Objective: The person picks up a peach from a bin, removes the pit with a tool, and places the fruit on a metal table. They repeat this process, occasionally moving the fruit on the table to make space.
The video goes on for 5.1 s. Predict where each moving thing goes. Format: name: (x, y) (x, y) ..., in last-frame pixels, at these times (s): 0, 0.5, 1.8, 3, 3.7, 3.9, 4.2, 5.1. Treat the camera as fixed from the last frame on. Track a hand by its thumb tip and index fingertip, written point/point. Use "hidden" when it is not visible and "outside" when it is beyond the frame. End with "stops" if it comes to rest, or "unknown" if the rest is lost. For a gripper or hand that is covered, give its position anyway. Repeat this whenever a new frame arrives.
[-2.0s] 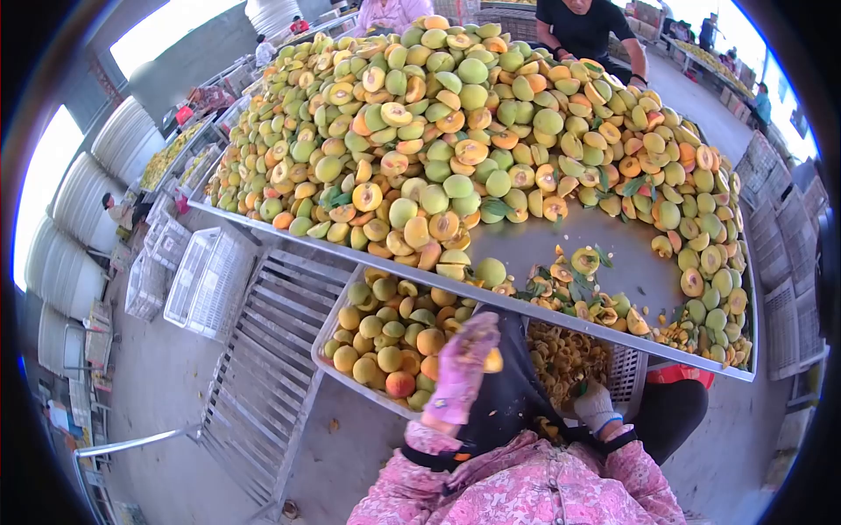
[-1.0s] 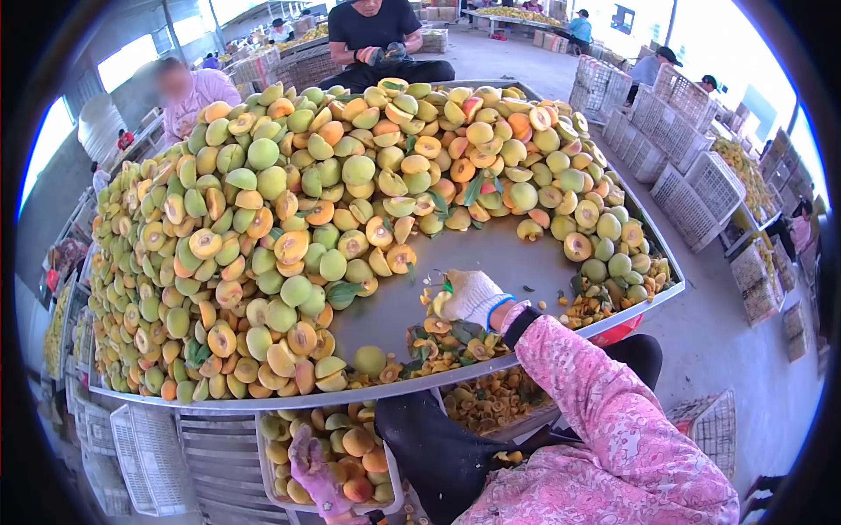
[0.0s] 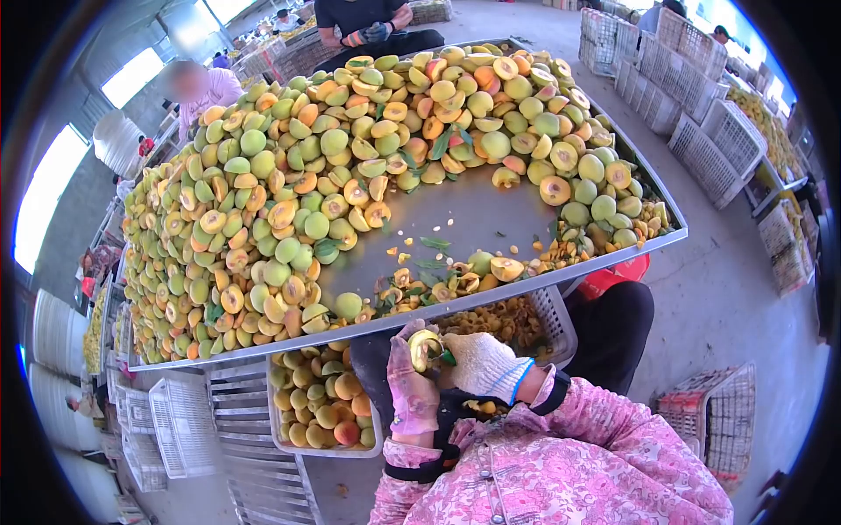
green-handled pitting tool: (443, 354) (429, 374) (448, 374) hidden hidden (464, 346) (499, 351) (371, 207)
green peach half: (423, 349) (415, 362) (410, 351) (431, 360) (434, 359) (415, 375) hidden hidden
yellow-orange peach half: (377, 214) (377, 214) (377, 214) (377, 214) (377, 214) (377, 214) (377, 214) (386, 187)
left hand: (390, 338)/(418, 325) (395, 345)/(418, 342) (386, 335)/(409, 328) (415, 350)/(415, 340) (414, 351)/(412, 334) (389, 366)/(390, 348) (320, 364)/(315, 355) (334, 363)/(316, 355)
right hand: (440, 378)/(447, 352) (434, 384)/(437, 382) (441, 412)/(447, 406) (444, 356)/(449, 341) (440, 356)/(443, 341) (458, 358)/(461, 348) (490, 373)/(496, 364) (370, 214)/(378, 204)

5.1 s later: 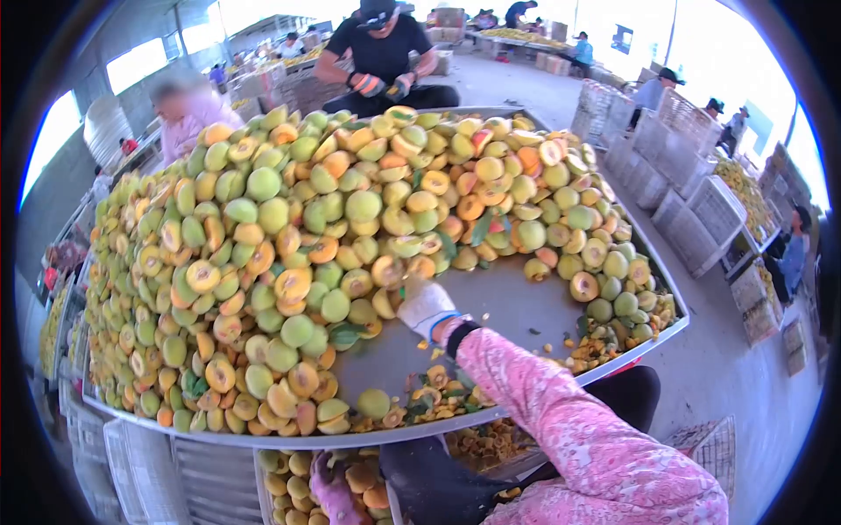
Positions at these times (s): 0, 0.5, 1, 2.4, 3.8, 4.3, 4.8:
green-handled pitting tool: (401, 291) (477, 351) (526, 416) (492, 496) (512, 445) stops
yellow-orange peach half: (419, 270) (462, 378) (477, 440) (493, 475) (501, 465) (499, 468) (434, 501)
left hand: (346, 457)/(325, 448) (489, 423)/(459, 404) (509, 434)/(480, 416) (489, 461)/(500, 457) (486, 452)/(495, 443) (486, 453)/(485, 441) (406, 500)/(408, 478)
right hand: (400, 300)/(407, 287) (469, 390)/(472, 373) (530, 441)/(535, 418) outside/(495, 524) (518, 450)/(517, 434) (510, 461)/(508, 444) (506, 471)/(509, 461)

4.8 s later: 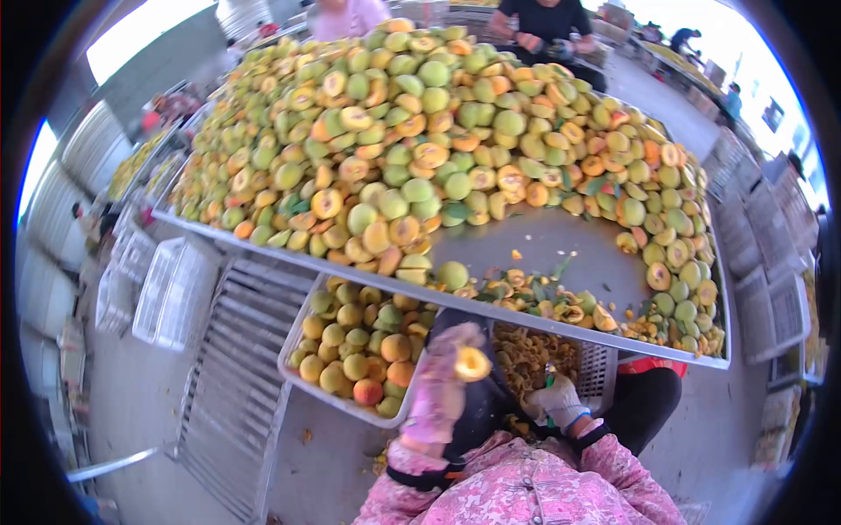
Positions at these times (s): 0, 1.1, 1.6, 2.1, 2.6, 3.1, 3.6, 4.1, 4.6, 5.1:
green-handled pitting tool: (549, 379) (536, 183) (523, 255) (578, 334) (538, 372) (533, 370) (520, 382) (529, 372) (521, 368) (517, 368)
orange peach half: (536, 194) hidden (512, 283) (532, 335) (526, 360) (521, 358) (520, 366) (525, 354) (522, 347) (514, 352)
left hand: (452, 346)/(462, 331) (379, 323)/(385, 316) (513, 281)/(512, 274) (534, 331)/(539, 315) (518, 329)/(531, 327) (510, 325)/(528, 328) (524, 335)/(534, 331) (529, 319)/(537, 320) (518, 320)/(527, 321) (496, 315)/(519, 332)
right hand: (529, 398)/(534, 392) (539, 189)/(545, 184) (524, 272)/(526, 256) (559, 351)/(569, 335) (535, 384)/(543, 366) (537, 382)/(537, 374) (516, 401)/(520, 398) (515, 389)/(517, 378) (512, 376)/(520, 363) (514, 378)/(518, 364)

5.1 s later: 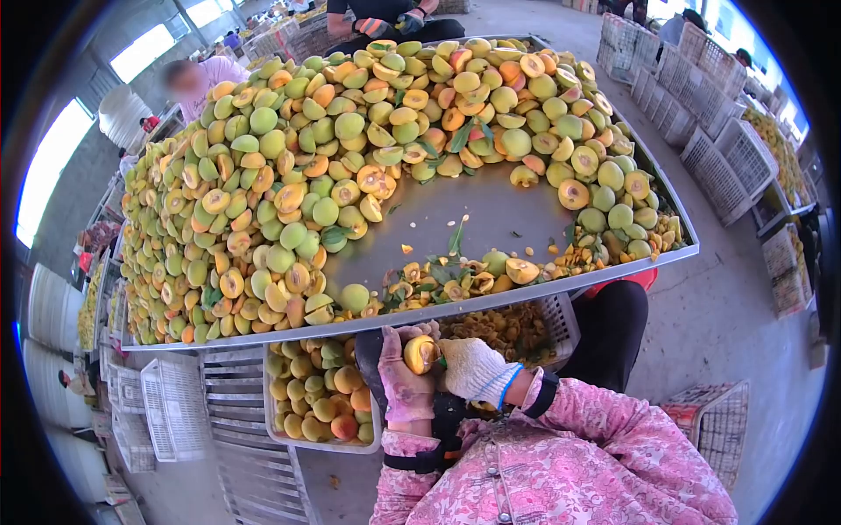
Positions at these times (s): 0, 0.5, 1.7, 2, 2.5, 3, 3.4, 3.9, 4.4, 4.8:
green-handled pitting tool: (439, 364) hidden hidden hidden (443, 399) (492, 376) (480, 340) (487, 347) (494, 354) (499, 359)
orange peach half: (420, 354) (439, 359) (424, 345) (424, 360) (443, 373) (449, 338) (442, 346) (464, 362) (448, 373) hidden
left hand: (382, 330)/(413, 335) (427, 338)/(439, 342) (440, 346)/(433, 324) (441, 357)/(445, 347) (429, 371)/(451, 355) (421, 314)/(450, 310) (421, 324)/(440, 317) (442, 342)/(446, 333) (419, 354)/(423, 338) (295, 371)/(283, 361)
right hand: (439, 375)/(440, 358) (439, 389)/(438, 379) (428, 384)/(422, 376) (423, 418)/(423, 413) (436, 443)/(443, 438) (487, 410)/(486, 400) (487, 346)/(484, 323) (478, 354)/(476, 337) (480, 357)/(479, 347) (500, 380)/(506, 364)

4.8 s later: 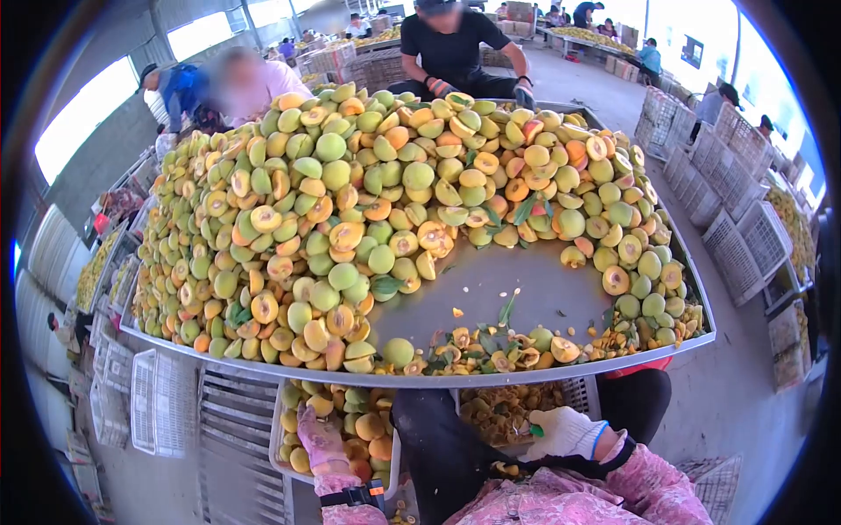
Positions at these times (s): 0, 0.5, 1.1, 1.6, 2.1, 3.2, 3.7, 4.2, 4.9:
green-handled pitting tool: (535, 429) (458, 293) (458, 344) (504, 436) (488, 447) (483, 454) (482, 471) (498, 472) (523, 429)
golden peach half: (431, 235) (431, 235) (439, 353) (458, 435) (479, 444) (468, 432) (485, 446) (497, 451) (456, 415)
left hand: (320, 410)/(306, 397) (332, 400)/(329, 391) (376, 405)/(385, 388) (425, 425)/(449, 411) (470, 430)/(479, 419) (466, 438)/(475, 415) (483, 444)/(496, 434) (503, 446)/(513, 437) (426, 407)/(454, 388)
right hand: (535, 448)/(540, 434) (456, 310)/(464, 294) (448, 371)/(436, 330) (494, 463)/(505, 434) (482, 472)/(483, 444) (467, 490)/(483, 478) (468, 506)/(478, 491) (492, 509)/(497, 492) (517, 451)/(522, 437)

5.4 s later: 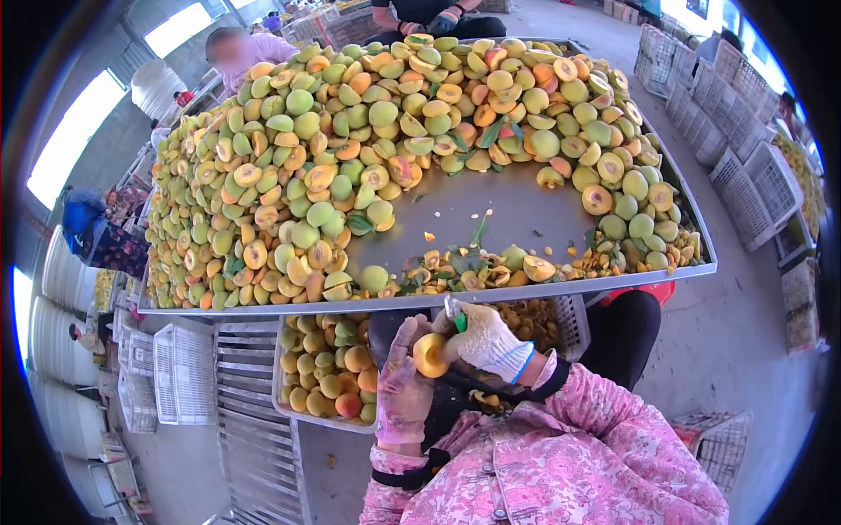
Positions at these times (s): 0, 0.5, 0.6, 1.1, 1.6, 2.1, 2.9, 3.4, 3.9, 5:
green-handled pitting tool: (459, 319) (460, 336) (458, 340) (458, 341) (459, 343) (460, 344) (355, 216) (388, 287) (450, 351) (431, 362)
golden peach half: (431, 354) (432, 356) (435, 357) (453, 357) (458, 357) (385, 366) hidden hidden hidden hidden
yellow-green peach half: hidden hidden hidden hidden hidden hidden hidden (374, 318) (402, 345) (411, 354)
left hand: (409, 360)/(414, 322) (406, 348)/(422, 335) (409, 349)/(422, 336) (437, 345)/(440, 333) (440, 346)/(439, 332) (353, 365)/(371, 342) (320, 344)/(322, 337) (339, 325)/(367, 300) (369, 336)/(395, 321) (392, 333)/(412, 331)
right hand: (437, 347)/(437, 326) (473, 344)/(469, 331) (470, 347)/(469, 336) (473, 348)/(475, 339) (466, 350)/(471, 334) (466, 353)/(469, 342) (364, 226)/(359, 205) (368, 310)/(370, 307) (445, 368)/(458, 339) (436, 373)/(437, 359)

